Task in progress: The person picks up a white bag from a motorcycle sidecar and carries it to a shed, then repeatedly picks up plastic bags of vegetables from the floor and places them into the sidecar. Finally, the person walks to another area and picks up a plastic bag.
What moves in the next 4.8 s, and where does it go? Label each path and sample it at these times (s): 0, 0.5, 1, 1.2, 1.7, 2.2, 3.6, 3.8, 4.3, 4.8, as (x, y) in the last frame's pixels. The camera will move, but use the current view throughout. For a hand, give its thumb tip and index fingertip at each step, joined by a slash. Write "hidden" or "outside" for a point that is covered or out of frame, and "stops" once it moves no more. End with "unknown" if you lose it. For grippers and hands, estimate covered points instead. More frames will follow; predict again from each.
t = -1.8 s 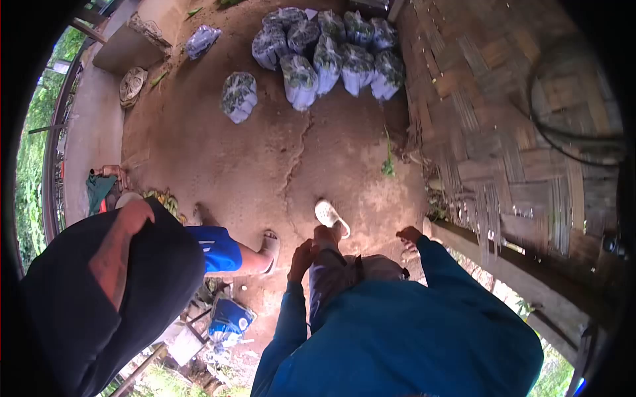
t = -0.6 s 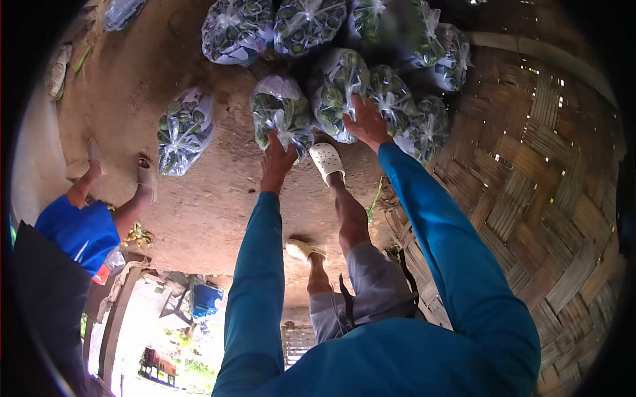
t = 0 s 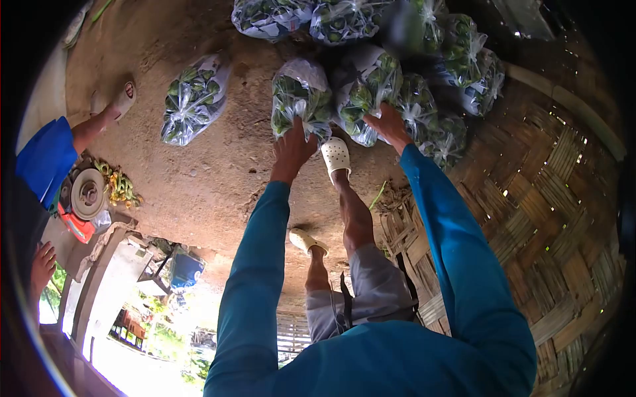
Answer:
clear plastic bag of green vegetables: (301, 99) (275, 155) (242, 365) (259, 380) outside outside (302, 355) (300, 353) (291, 365) hidden
clear plastic bag of green vegetables: (368, 92) (355, 115) (323, 291) (298, 343) (256, 376) (262, 390) (293, 357) (290, 358) (281, 362) hidden
left hand: (312, 132)/(299, 120) (290, 191)/(283, 187) (261, 357)/(266, 351) (270, 372)/(275, 368) outside outside (303, 351)/(305, 348) (304, 349)/(305, 348) (281, 360)/(280, 357) (246, 355)/(245, 350)
right hand: (365, 116)/(378, 109) (367, 121)/(379, 119) (336, 259)/(342, 245) (275, 350)/(286, 332) (242, 385)/(246, 377) outside (295, 356)/(292, 350) (294, 355)/(290, 351) (266, 362)/(267, 358) (268, 357)/(271, 353)

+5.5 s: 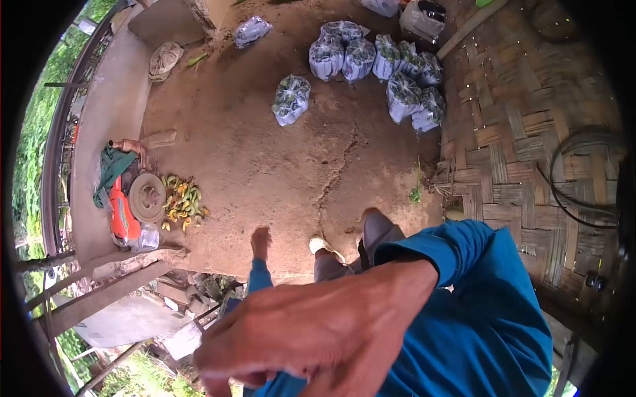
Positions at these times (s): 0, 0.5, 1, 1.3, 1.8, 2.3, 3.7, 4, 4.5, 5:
clear plastic bag of green vegetables: (291, 99) (291, 99) (294, 95) (292, 97) (292, 96) (292, 97) (410, 340) (424, 363) outside outside
clear plastic bag of green vegetables: (403, 97) (403, 97) (401, 94) (402, 97) (403, 100) (401, 96) (336, 204) (301, 315) outside outside
left hand: (265, 226)/(269, 226) (302, 106)/(301, 107) (299, 90)/(292, 85) (298, 93)/(289, 87) (296, 93)/(293, 85) (295, 94)/(291, 93) (420, 359)/(420, 354) (440, 380)/(442, 375) outside outside
right hand: outside/(240, 383) (372, 67)/(372, 70) (399, 84)/(404, 80) (399, 88)/(403, 84) (400, 90)/(403, 87) (397, 85)/(402, 86) (353, 218)/(349, 208) (309, 336)/(306, 329) outside outside

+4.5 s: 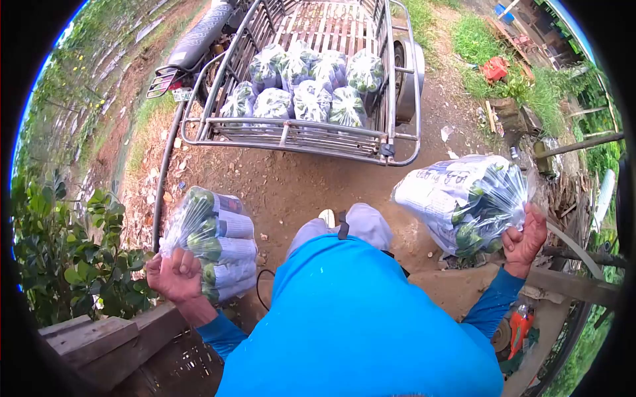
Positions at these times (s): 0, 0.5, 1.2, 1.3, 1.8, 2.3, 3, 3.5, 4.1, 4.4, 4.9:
clear plastic bag of green vegetables: (212, 245) (205, 80) (318, 3) (326, 6) (331, 13) (336, 11) (334, 17) (337, 36) (329, 39) (329, 39) hidden
clear plastic bag of green vegetables: (465, 204) (394, 19) (355, 15) (358, 21) (361, 43) (362, 43) (362, 46) (360, 48) (361, 47) (361, 47) hidden
left hand: (157, 255)/(169, 268) (158, 58)/(166, 72) outside outside outside outside outside (334, 19)/(339, 23) (337, 32)/(340, 36) (340, 54)/(345, 60) (404, 106)/(402, 112)
right hand: (540, 209)/(526, 203) outside outside/(355, 2) (353, 3)/(357, 9) (361, 35)/(367, 37) (359, 31)/(368, 35) (360, 35)/(368, 37) (364, 40)/(366, 38) (364, 41)/(367, 36) (393, 89)/(400, 91) (318, 288)/(313, 286)

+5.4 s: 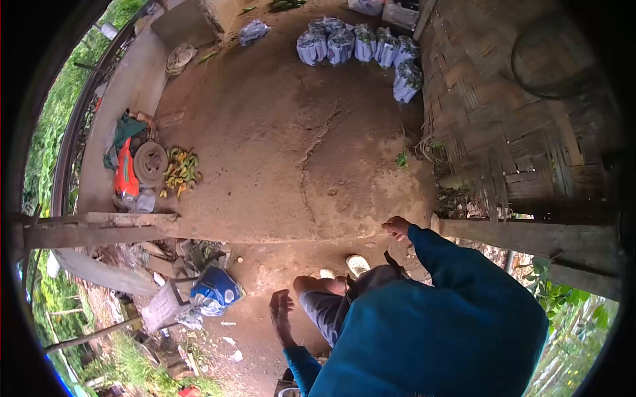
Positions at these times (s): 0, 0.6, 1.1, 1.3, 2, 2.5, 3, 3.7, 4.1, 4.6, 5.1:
clear plastic bag of green vegetables: (406, 81) (406, 81) (406, 81) (406, 81) (406, 81) (403, 81) (402, 83) (378, 85) (307, 122) (249, 167) (223, 224)
clear plastic bag of green vegetables: (365, 43) (365, 43) (365, 43) (365, 43) (365, 43) (360, 38) (361, 38) (360, 42) (354, 42) (362, 70) (365, 218)
left hand: (283, 294)/(287, 291) (259, 121)/(263, 124) (305, 38)/(306, 44) (338, 32)/(337, 36) (364, 29)/(366, 26) (363, 34)/(362, 33) (362, 33)/(363, 32) (362, 37)/(360, 39) (348, 28)/(354, 31) (354, 55)/(363, 56) (360, 202)/(368, 210)
right hand: (383, 223)/(388, 228) (384, 133)/(388, 143) (384, 96)/(385, 103) (388, 72)/(389, 81) (399, 64)/(406, 67) (400, 73)/(404, 71) (398, 75)/(403, 75) (374, 74)/(376, 81) (303, 104)/(298, 115) (240, 159)/(237, 161) (207, 224)/(205, 221)

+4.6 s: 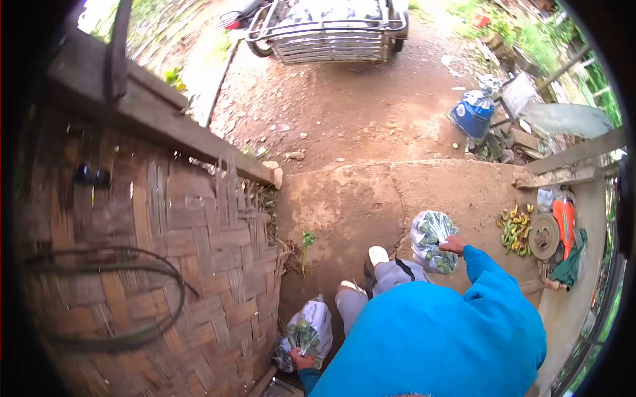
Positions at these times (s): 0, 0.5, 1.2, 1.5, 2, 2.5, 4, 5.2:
clear plastic bag of green vegetables: (434, 241) (459, 176) (490, 46) (487, 20) outside outside outside (292, 6)
clear plastic bag of green vegetables: (305, 335) (319, 187) outside outside outside outside outside (312, 6)
left hand: (306, 350)/(298, 346) (320, 195)/(313, 187) outside outside outside outside outside outside
right hand: (441, 247)/(446, 246) (473, 172)/(476, 176) (507, 40)/(506, 42) (503, 13)/(500, 14) outside outside outside outside

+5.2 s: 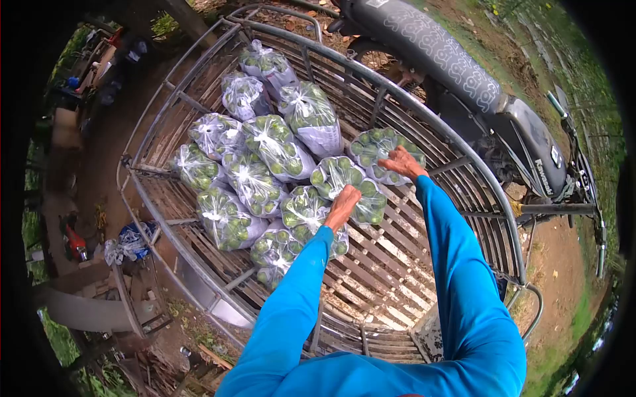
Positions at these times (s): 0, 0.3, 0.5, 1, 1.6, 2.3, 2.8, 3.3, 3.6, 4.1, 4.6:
left hand: (360, 192)/(356, 195) (353, 225)/(348, 210) (343, 297)/(342, 291) outside (199, 393)/(208, 387) (115, 303)/(120, 301) (85, 232)/(89, 230) (63, 160)/(65, 159) (70, 146)/(72, 147) (69, 170)/(72, 171) (64, 149)/(67, 149)
right hand: (381, 163)/(388, 160) (380, 212)/(387, 200) (371, 332)/(373, 322) (353, 381)/(359, 373) (292, 371)/(302, 365) (119, 250)/(119, 248) (75, 210)/(81, 210) (75, 148)/(80, 150) (80, 126)/(83, 128) (68, 104)/(70, 106) (60, 117)/(62, 118)

